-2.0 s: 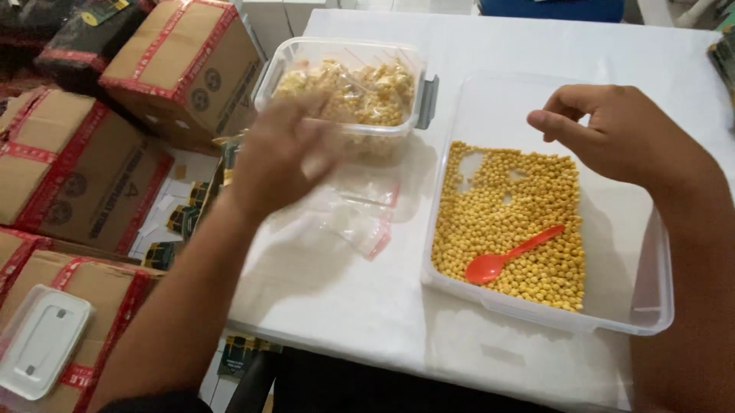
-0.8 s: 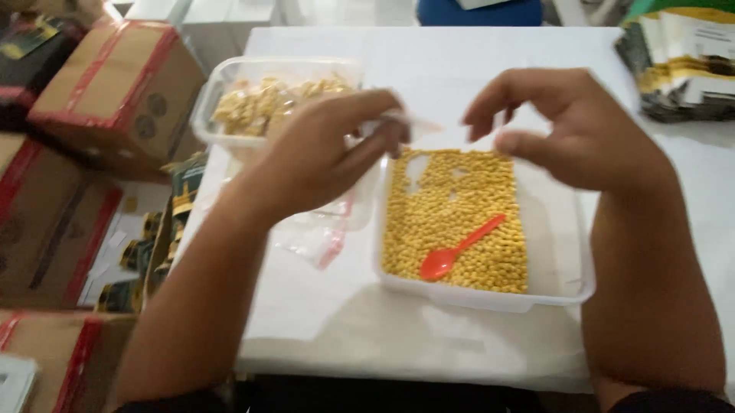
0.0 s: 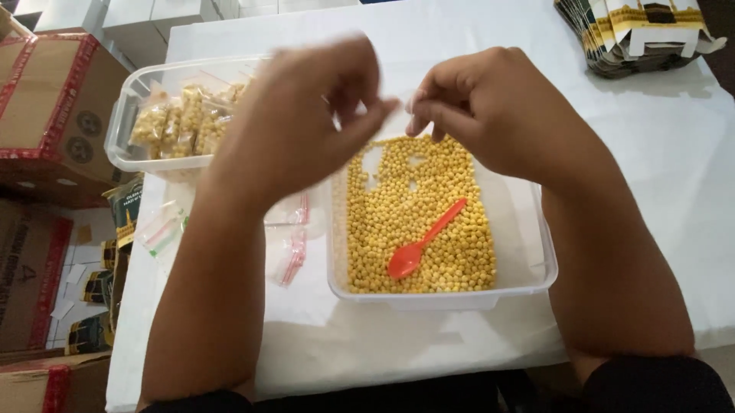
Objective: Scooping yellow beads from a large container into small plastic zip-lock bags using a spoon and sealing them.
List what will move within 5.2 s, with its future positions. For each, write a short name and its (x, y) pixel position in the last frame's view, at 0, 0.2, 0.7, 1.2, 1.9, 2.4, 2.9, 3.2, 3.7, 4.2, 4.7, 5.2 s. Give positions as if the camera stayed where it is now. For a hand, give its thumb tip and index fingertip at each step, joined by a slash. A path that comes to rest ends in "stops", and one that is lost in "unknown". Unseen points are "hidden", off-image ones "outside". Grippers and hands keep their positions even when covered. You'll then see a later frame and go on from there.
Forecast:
red plastic spoon: (423, 243) (423, 243) (423, 243) (423, 243) (423, 243) (423, 243) (423, 243) (423, 243) (423, 243) (423, 243) (400, 193) (378, 218)
small clear zip-lock bag: (401, 117) (406, 110) (408, 109) (409, 90) (404, 95) (405, 94) (410, 94) (423, 91) (423, 80) (393, 88) (384, 112) (377, 108)
left hand: (387, 104)/(364, 111) (406, 101)/(376, 131) (421, 109)/(395, 137) (403, 82)/(393, 104) (404, 98)/(391, 90) (427, 103)/(418, 61) (428, 109)/(424, 75) (437, 103)/(429, 68) (436, 83)/(422, 82) (424, 120)/(414, 84) (410, 133)/(400, 111) (409, 129)/(396, 98)
right hand: (416, 111)/(413, 131) (397, 113)/(420, 132) (404, 126)/(411, 137) (395, 103)/(416, 116) (423, 96)/(438, 111) (421, 81)/(446, 60) (421, 90)/(431, 55) (441, 105)/(435, 110) (439, 96)/(449, 104) (446, 186)/(461, 203) (434, 198)/(434, 202) (420, 210)/(403, 205)

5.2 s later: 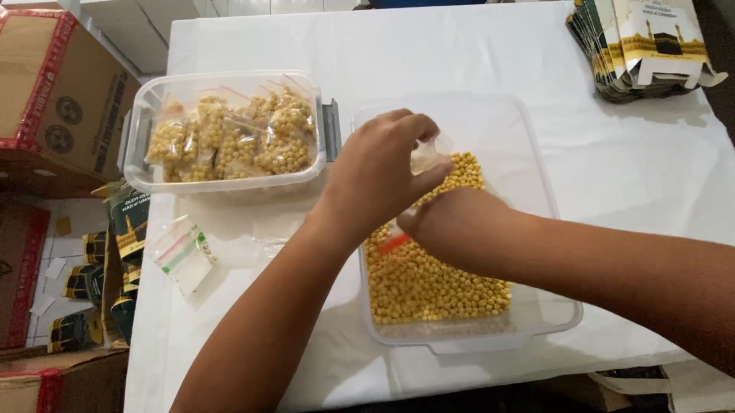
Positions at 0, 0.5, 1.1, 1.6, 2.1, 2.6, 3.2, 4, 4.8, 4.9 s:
red plastic spoon: (400, 240) (423, 270) (480, 232) (536, 157) (533, 160) (526, 170) (445, 260) (552, 145) (499, 199) (454, 238)
small clear zip-lock bag: (426, 155) (438, 145) (438, 167) (444, 176) (445, 179) (441, 149) (447, 125) (446, 170) (451, 144) (453, 141)
left hand: (447, 168)/(434, 134) (455, 167)/(451, 117) (464, 179)/(459, 153) (471, 196)/(470, 154) (473, 200)/(470, 166) (463, 160)/(453, 132) (465, 138)/(452, 107) (481, 192)/(472, 149) (468, 158)/(461, 133) (470, 152)/(459, 134)
right hand: (443, 236)/(425, 230) (437, 262)/(437, 268) (505, 230)/(511, 241) (567, 160)/(577, 177) (556, 164)/(575, 179) (582, 164)/(563, 169) (466, 254)/(478, 266) (580, 141)/(579, 152) (531, 194)/(522, 210) (482, 239)/(470, 243)

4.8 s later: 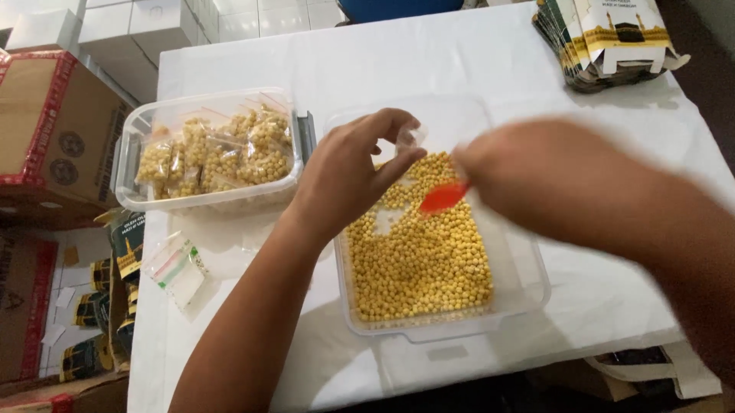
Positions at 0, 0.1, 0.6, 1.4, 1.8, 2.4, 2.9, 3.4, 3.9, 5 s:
red plastic spoon: (459, 189) (426, 232) (415, 263) (502, 126) (494, 134) (483, 131) (431, 243) (430, 231) (497, 134) (467, 173)
small clear zip-lock bag: (405, 141) (406, 139) (392, 120) (405, 163) (410, 166) (409, 166) (407, 137) (409, 133) (403, 169) (401, 159)
left hand: (422, 153)/(415, 131) (422, 147)/(413, 132) (408, 130)/(399, 112) (436, 178)/(421, 140) (440, 179)/(427, 144) (441, 179)/(427, 145) (422, 148)/(411, 126) (423, 145)/(415, 121) (435, 179)/(428, 152) (424, 169)/(415, 155)
right hand: (483, 181)/(478, 197) (448, 229)/(439, 234) (433, 250)/(444, 261) (525, 119)/(523, 130) (523, 124)/(526, 139) (519, 120)/(541, 138) (456, 229)/(445, 235) (445, 219)/(469, 224) (517, 128)/(533, 145) (486, 171)/(491, 177)

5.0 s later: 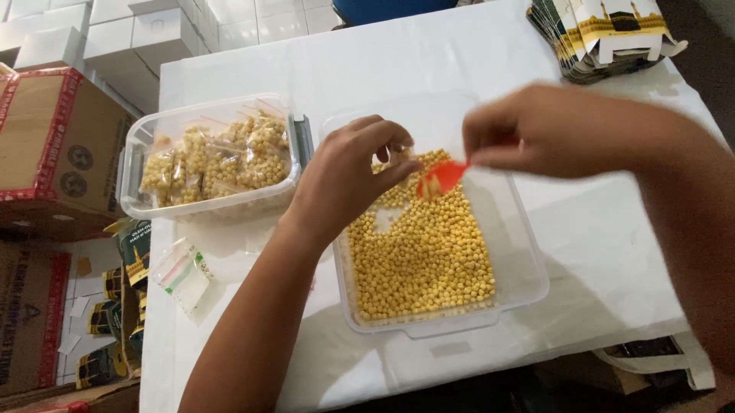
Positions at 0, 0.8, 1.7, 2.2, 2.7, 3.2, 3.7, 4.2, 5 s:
red plastic spoon: (462, 169) (418, 255) stops
small clear zip-lock bag: (394, 157) (396, 168) (408, 144) (410, 152) (401, 144) (272, 73) hidden hidden hidden
small clear zip-lock bag: hidden hidden hidden hidden hidden (282, 280) (282, 280) (282, 280) (267, 288)
left hand: (417, 166)/(408, 153) (426, 175)/(389, 166) (397, 126)/(391, 132) (402, 134)/(399, 137) (390, 124)/(384, 133) (297, 88)/(274, 62) (177, 199)/(148, 149) (276, 320)/(275, 288) (256, 301)/(263, 295)
right hand: (478, 166)/(484, 171) (413, 164)/(412, 168) (426, 120)/(428, 125) (408, 131)/(415, 135) (425, 125)/(430, 131) (393, 124)/(409, 131) (392, 150)/(405, 156) (400, 152)/(409, 154) (393, 160)/(408, 165)

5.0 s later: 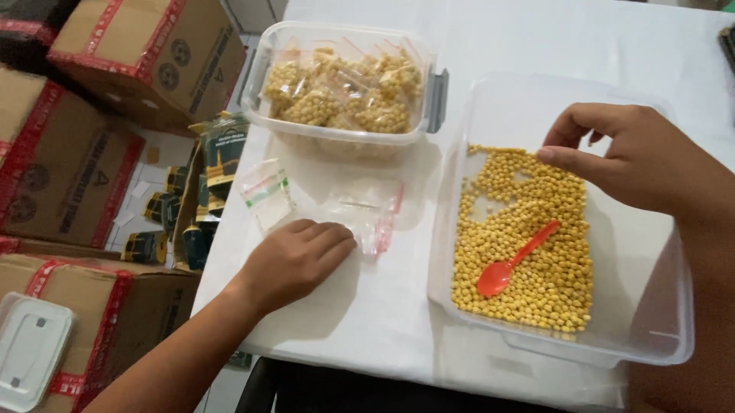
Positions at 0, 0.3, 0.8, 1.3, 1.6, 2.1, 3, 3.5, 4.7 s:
small clear zip-lock bag: (353, 237) (365, 214) (599, 115) (598, 132) (584, 143) (587, 138) (605, 131) (601, 128) (567, 140)
left hand: (338, 247)/(348, 243) (355, 207)/(374, 204) (590, 109)/(597, 118) (638, 140)/(553, 158) (616, 126)/(574, 159) (583, 143)/(565, 152) (613, 166)/(639, 103) (618, 137)/(638, 98) (591, 168)/(588, 127)
right hand: (541, 152)/(551, 162) (547, 152)/(560, 157) (619, 136)/(618, 139) (598, 147)/(601, 163) (575, 152)/(589, 167) (605, 140)/(595, 162) (623, 136)/(627, 151) (608, 127)/(660, 110) (548, 257)/(532, 264)

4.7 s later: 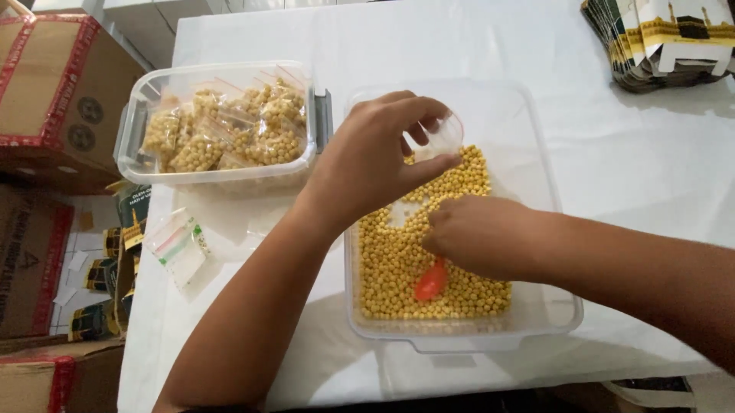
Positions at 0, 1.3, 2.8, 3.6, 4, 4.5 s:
red plastic spoon: (438, 268) (439, 265) (536, 136) (463, 268) (449, 259) (523, 178)
small clear zip-lock bag: (436, 139) (438, 151) (436, 164) (447, 129) (438, 106) (435, 142)
left hand: (458, 162)/(447, 124) (455, 165)/(450, 141) (463, 183)/(460, 143) (461, 147)/(450, 119) (453, 123)/(436, 101) (466, 158)/(459, 123)
right hand: (463, 247)/(452, 256) (453, 258)/(462, 273) (561, 127)/(570, 149) (491, 251)/(480, 263) (456, 250)/(484, 259) (534, 178)/(538, 186)

